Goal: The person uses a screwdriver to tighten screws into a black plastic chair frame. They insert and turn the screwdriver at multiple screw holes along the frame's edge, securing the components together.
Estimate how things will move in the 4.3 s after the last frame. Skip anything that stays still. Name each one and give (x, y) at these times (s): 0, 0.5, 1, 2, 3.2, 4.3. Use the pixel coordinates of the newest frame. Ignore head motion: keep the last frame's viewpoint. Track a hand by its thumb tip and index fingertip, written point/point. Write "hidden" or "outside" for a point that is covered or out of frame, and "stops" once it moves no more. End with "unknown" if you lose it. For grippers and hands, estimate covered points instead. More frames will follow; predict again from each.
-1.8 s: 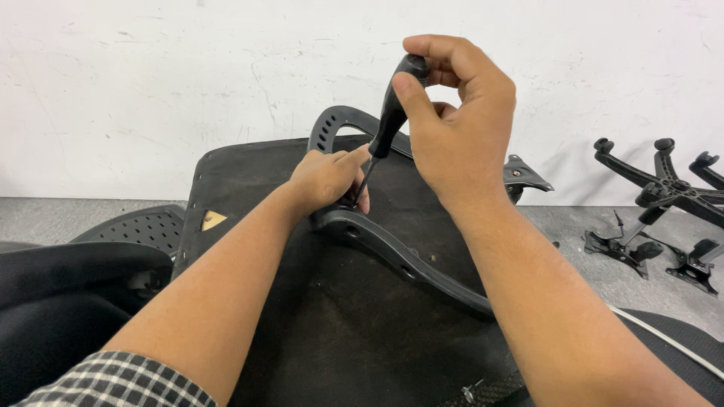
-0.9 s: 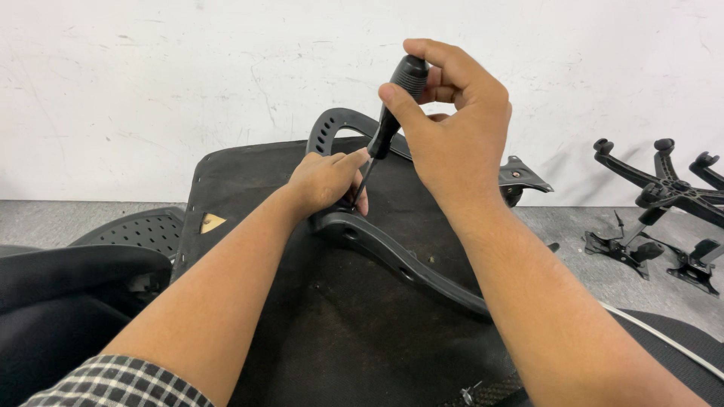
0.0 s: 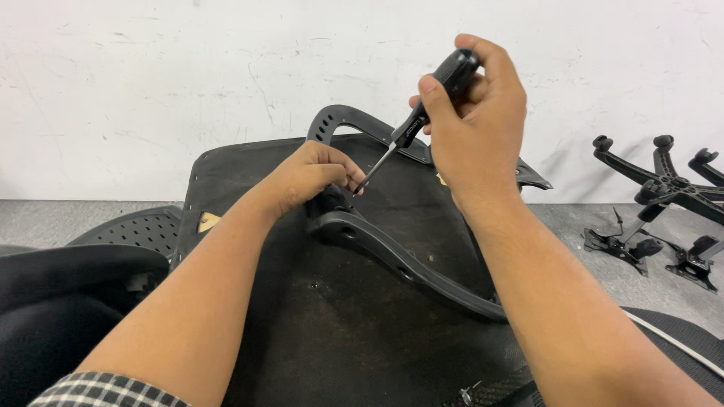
black-handled screwdriver: (415, 122) (425, 101) (382, 82) (402, 91) (530, 141) (537, 146)
black plastic armrest frame: (403, 208) (409, 208) (408, 207) (416, 208) stops
left hand: (347, 175)/(365, 182) (413, 141)/(419, 146) (394, 118)/(405, 129) (420, 121)/(431, 126) (536, 182)/(536, 191) (537, 183)/(534, 198)
right hand: (429, 81)/(456, 42) (443, 48)/(449, 31) (427, 172)/(422, 163) (459, 181)/(454, 168) (567, 314)/(561, 309) (541, 320)/(543, 310)

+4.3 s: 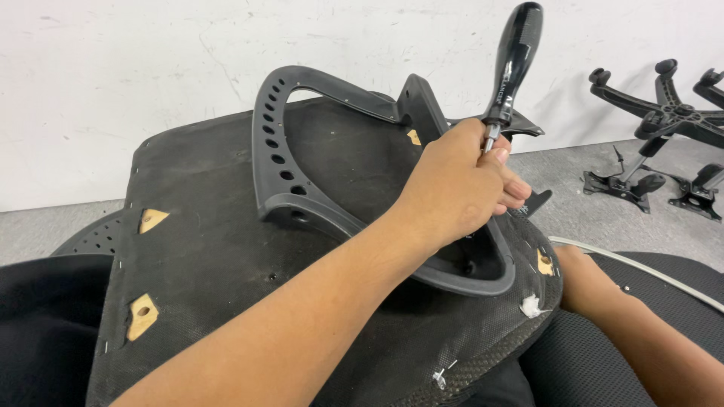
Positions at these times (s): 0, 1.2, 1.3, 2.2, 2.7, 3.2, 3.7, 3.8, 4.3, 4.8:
black-handled screwdriver: (503, 96) (509, 118) stops
left hand: (506, 140)/(507, 158) (503, 157)/(497, 174) stops
right hand: (537, 286)/(538, 275) (544, 286)/(551, 279) (543, 288)/(549, 280) (541, 285)/(548, 273) (545, 293)/(551, 288) (551, 292)/(558, 293) (549, 292)/(551, 268) (550, 294)/(555, 291) stops

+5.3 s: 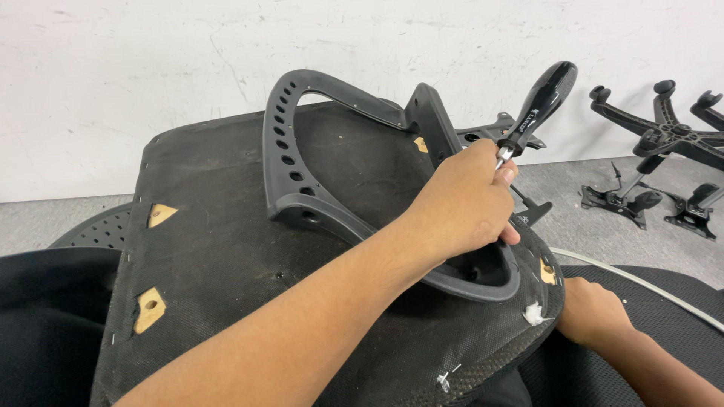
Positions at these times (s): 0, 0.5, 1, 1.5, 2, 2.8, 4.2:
right hand: (549, 305)/(558, 307) (554, 305)/(566, 306) (552, 300)/(557, 277) (550, 306)/(557, 306) (549, 309)/(555, 307) (550, 306)/(560, 307) (546, 309)/(555, 285)

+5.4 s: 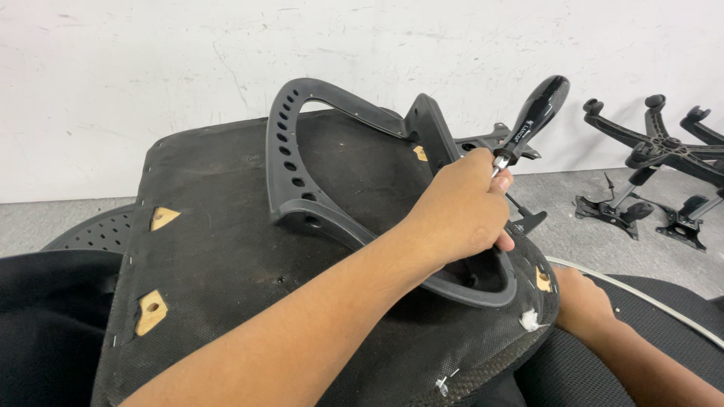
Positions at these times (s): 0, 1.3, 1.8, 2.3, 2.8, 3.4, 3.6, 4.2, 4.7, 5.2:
black-handled screwdriver: (516, 141) (358, 89) (360, 88) (367, 75) (344, 75) (347, 80) (343, 75) (341, 71) (345, 72) (331, 73)
black plastic armrest frame: (390, 192) (390, 192) (387, 199) (407, 220) (404, 244) stops
left hand: (510, 174)/(503, 191) (290, 118)/(288, 124) (289, 141)/(272, 153) (292, 150)/(277, 162) (294, 165)/(274, 179) (287, 143)/(268, 151) (289, 135)/(291, 127) (305, 147)/(313, 141) (308, 149)/(314, 145) (296, 116)/(311, 147)
right hand: (539, 299)/(545, 289) (387, 43)/(381, 74) (380, 46)/(385, 66) (388, 24)/(390, 47) (353, 17)/(359, 33) (355, 24)/(355, 31) (356, 30)/(354, 6) (353, 34)/outside (347, 35)/outside (338, 37)/outside

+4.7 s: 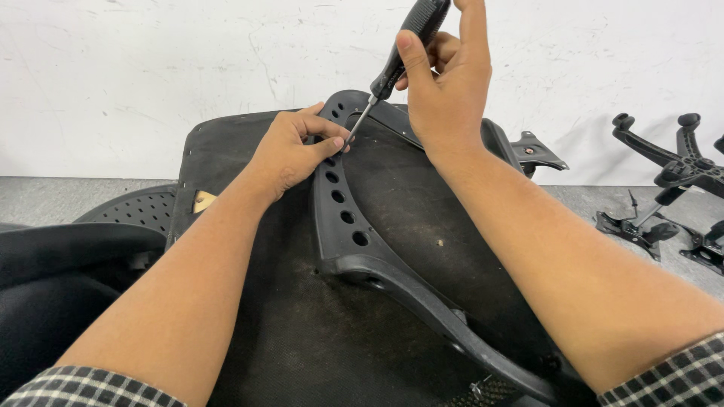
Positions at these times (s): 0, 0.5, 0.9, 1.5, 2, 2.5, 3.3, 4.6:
left hand: (345, 144)/(350, 140) (337, 111)/(347, 142) (343, 133)/(347, 146) (346, 148)/(349, 147) (348, 150)/(349, 149) (345, 150)/(346, 152) (345, 151)/(348, 148) (362, 156)/(349, 152)
right hand: (398, 36)/outside (389, 37)/outside (384, 30)/(401, 3) (386, 27)/outside (392, 21)/outside outside/(399, 25) (385, 28)/(409, 61) (375, 31)/(387, 34)

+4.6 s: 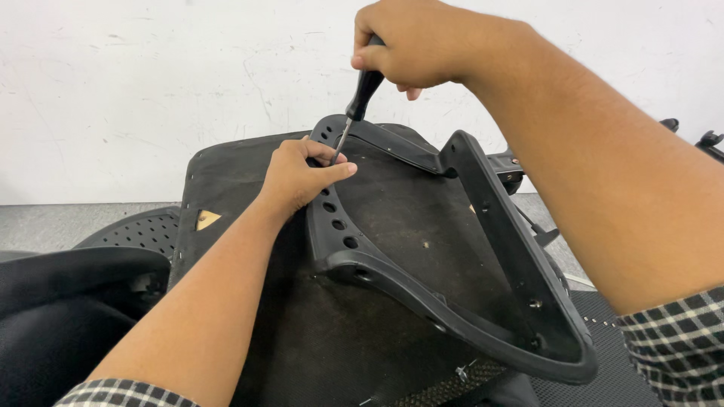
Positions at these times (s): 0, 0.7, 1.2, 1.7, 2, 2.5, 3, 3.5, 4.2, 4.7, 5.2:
black-handled screwdriver: (363, 94) (362, 92) (355, 92) (348, 94) (354, 96) (357, 92) (349, 90) (339, 91) (348, 94) stops
left hand: (354, 169)/(341, 166) (355, 170)/(340, 168) (355, 176)/(338, 166) (342, 171)/(339, 162) (357, 175)/(338, 167) (345, 166)/(340, 162) (344, 157)/(338, 158) (347, 155)/(338, 159) (352, 170)/(342, 164) (352, 163)/(343, 162) (343, 160)/(342, 158)
right hand: (359, 57)/(370, 59) (358, 50)/(379, 58) (350, 46)/(364, 52) (345, 55)/(347, 61) (343, 35)/(362, 57) (350, 40)/(367, 51) (341, 24)/(350, 44) (335, 34)/(342, 38) (352, 22)/(349, 18) (359, 36)/(358, 25) (366, 38)/(362, 28)

